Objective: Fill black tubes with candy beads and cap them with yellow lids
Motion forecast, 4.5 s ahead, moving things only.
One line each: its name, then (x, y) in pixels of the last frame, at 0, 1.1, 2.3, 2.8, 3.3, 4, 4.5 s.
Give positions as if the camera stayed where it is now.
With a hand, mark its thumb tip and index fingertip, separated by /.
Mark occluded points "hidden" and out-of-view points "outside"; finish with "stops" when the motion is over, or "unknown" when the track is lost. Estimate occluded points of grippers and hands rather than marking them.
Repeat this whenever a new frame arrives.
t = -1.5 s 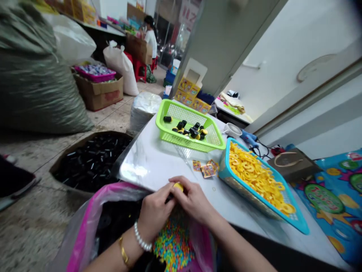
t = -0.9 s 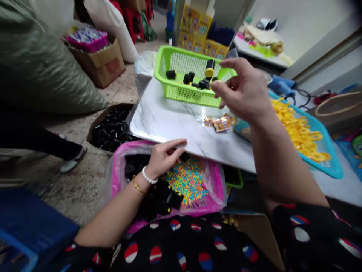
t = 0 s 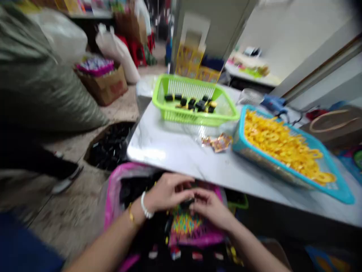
black plastic tube: (187, 202) hidden (186, 160) (186, 164) (182, 164) (182, 168) (180, 167)
yellow plastic lid: hidden hidden hidden hidden (270, 140) (188, 165) (186, 162)
left hand: (193, 198)/(196, 186) (190, 191)/(191, 191) (186, 166)/(186, 152) (187, 167)/(187, 157) (183, 167)/(184, 157) (188, 169)/(187, 161) (190, 165)/(187, 165)
right hand: (189, 212)/(186, 202) (193, 211)/(189, 210) (262, 138)/(261, 141) (253, 146)/(255, 147) (260, 141)/(264, 143) (190, 165)/(186, 160) (189, 164)/(188, 162)

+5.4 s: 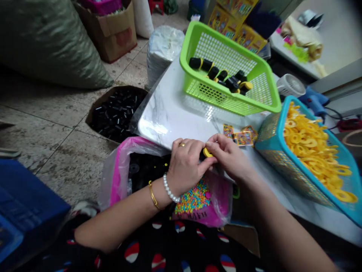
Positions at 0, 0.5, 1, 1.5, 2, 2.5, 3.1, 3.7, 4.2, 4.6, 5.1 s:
left hand: (216, 161)/(205, 155) (210, 161)/(205, 154) (214, 163)/(211, 153) (202, 161)/(206, 137) (202, 161)/(211, 141) (207, 176)/(213, 168) (206, 177)/(211, 169) (206, 179)/(210, 171) (206, 181)/(210, 172) (205, 179)/(211, 170) (205, 179)/(212, 170)
right hand: (205, 145)/(209, 149) (200, 152)/(204, 149) (222, 157)/(219, 155) (203, 165)/(204, 154) (319, 107)/(313, 109) (210, 202)/(208, 204) (190, 203)/(193, 199) (200, 197)/(196, 188) (197, 192)/(192, 181) (193, 200)/(189, 190) (202, 195)/(196, 186)

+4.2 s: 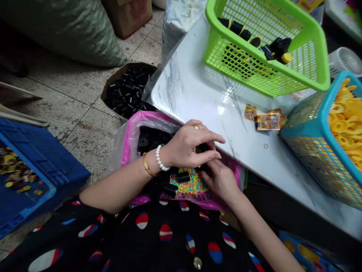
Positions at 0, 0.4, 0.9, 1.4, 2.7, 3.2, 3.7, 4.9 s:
black plastic tube: (204, 168) (200, 171) (204, 169) (204, 176) (224, 125) (223, 123) (221, 123) (216, 123)
left hand: (220, 154)/(226, 146) (219, 152)/(227, 143) (219, 153)/(229, 143) (217, 154)/(228, 145) (222, 132)/(227, 120) (223, 129)/(226, 118) (225, 131)/(223, 120) (229, 125)/(224, 122)
right hand: (204, 170)/(201, 160) (200, 175)/(197, 166) (210, 173)/(205, 163) (205, 179)/(203, 171) outside (339, 120)/(347, 120) unknown

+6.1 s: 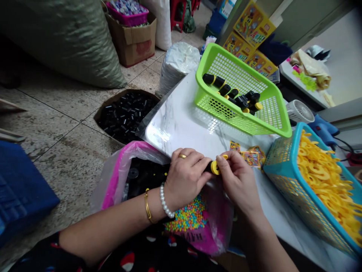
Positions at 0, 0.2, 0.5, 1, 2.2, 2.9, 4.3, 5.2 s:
yellow plastic lid: (215, 168) (214, 167) (214, 167) (214, 165) (212, 168) (212, 169) (227, 168) (210, 164)
left hand: (213, 173)/(213, 164) (213, 173)/(213, 163) (213, 174)/(214, 160) (214, 175)/(217, 159) (216, 173)/(207, 169) (216, 174)/(206, 169) (214, 172)/(213, 161) (211, 166)/(214, 162)
right hand: (218, 158)/(220, 163) (217, 157)/(220, 162) (217, 158)/(219, 162) (216, 158)/(216, 162) (212, 164)/(217, 165) (210, 161)/(219, 168) (228, 175)/(225, 161) (214, 172)/(213, 162)

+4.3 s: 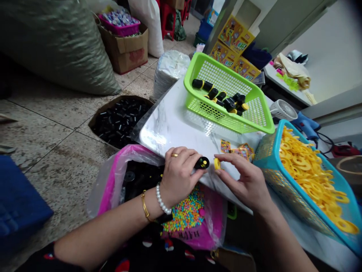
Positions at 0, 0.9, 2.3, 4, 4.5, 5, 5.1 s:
yellow plastic lid: (217, 164) (201, 161) (207, 162) hidden hidden hidden hidden
yellow plastic lid: hidden hidden hidden hidden hidden (322, 158) (310, 155)
left hand: (205, 169)/(204, 158) (201, 163)/(204, 159) (206, 168)/(212, 157) (201, 181)/(205, 183) (186, 199)/(190, 197) (180, 217)/(181, 213) (169, 217)/(170, 217)
right hand: (217, 171)/(214, 158) (205, 169)/(203, 160) (215, 170)/(210, 160) (307, 149)/(303, 147) unknown

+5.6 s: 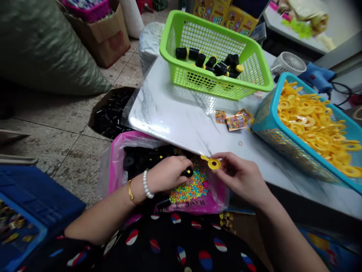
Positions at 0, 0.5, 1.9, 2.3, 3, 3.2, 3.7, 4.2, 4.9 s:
black plastic tube: (187, 172) (192, 166) (193, 177) (188, 156) (193, 167) (190, 165) (184, 137) (185, 137) (181, 139)
yellow plastic lid: (214, 164) hidden hidden hidden hidden hidden hidden (206, 166) (185, 134)
left hand: (188, 178)/(192, 170) (197, 178)/(196, 164) (194, 186)/(204, 171) (192, 164)/(193, 149) (195, 173)/(199, 160) (192, 171)/(198, 159) (187, 142)/(186, 128) (190, 143)/(186, 133) (188, 142)/(185, 133)
right hand: (216, 171)/(212, 161) (214, 157)/(212, 156) (194, 180)/(193, 173) (187, 186)/(186, 184) (204, 176)/(195, 165) (201, 188)/(198, 188) (195, 180)/(190, 173) (207, 165)/(206, 156) (189, 140)/(187, 130)

